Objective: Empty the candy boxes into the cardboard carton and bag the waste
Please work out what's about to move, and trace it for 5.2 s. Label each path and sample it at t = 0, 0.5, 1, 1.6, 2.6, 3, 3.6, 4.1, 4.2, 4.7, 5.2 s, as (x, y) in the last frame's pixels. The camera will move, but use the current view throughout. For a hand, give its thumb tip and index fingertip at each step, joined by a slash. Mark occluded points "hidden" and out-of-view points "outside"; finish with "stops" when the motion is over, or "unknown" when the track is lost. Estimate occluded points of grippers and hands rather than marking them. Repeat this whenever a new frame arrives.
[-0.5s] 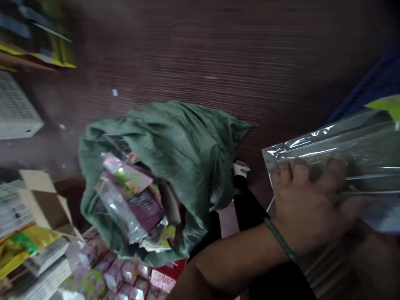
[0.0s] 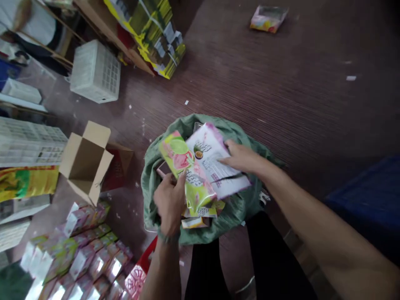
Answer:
green woven sack: (203, 179) (203, 179) (203, 179) (203, 179) (203, 179) (203, 179) (203, 179) (207, 161) (209, 158) (210, 158) (204, 157)
flattened lime-green candy box: (188, 171) (181, 171) (203, 177) (203, 168) (206, 170) (204, 160) (183, 169) stops
flattened white and purple candy box: (267, 176) (199, 159) (212, 160) (209, 151) (215, 154) (213, 147) (203, 152) (216, 153) (216, 153) (217, 149) (212, 146)
left hand: (184, 174)/(183, 181) (181, 166)/(175, 161) (206, 168)/(194, 166) (215, 166)/(195, 161) (210, 169)/(203, 164) (208, 162)/(201, 157) (161, 168)/(151, 161) (205, 175)/(190, 166) (206, 173)/(192, 165) (203, 164)/(193, 161) (202, 165)/(189, 158)

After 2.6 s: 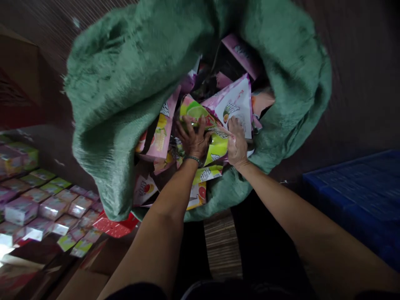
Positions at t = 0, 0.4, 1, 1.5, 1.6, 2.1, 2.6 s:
green woven sack: (197, 104) (197, 104) (197, 104) (199, 125) (203, 119) (205, 109) (198, 110)
flattened lime-green candy box: (203, 132) (203, 113) (184, 161) stops
flattened white and purple candy box: (233, 108) (231, 91) (238, 108) (237, 110) (236, 108) (232, 97) (229, 88)
left hand: (211, 132)/(199, 119) (209, 119)/(197, 105) (105, 130)/(56, 101) (208, 149)/(179, 123) (209, 144)/(183, 121) (202, 122)/(182, 109) (200, 124)/(175, 102)
right hand: (229, 136)/(226, 121) (228, 120)/(224, 107) (209, 153)/(221, 117) (213, 139)/(225, 113) (215, 135)/(226, 111) (211, 121)/(224, 101) (212, 119)/(223, 97)

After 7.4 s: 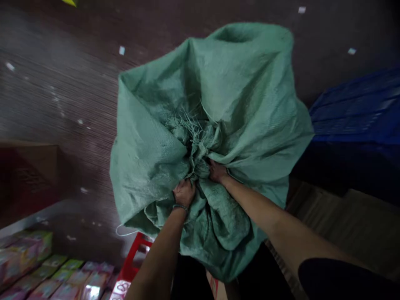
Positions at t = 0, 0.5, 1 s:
green woven sack: (206, 150) (203, 153) (199, 157)

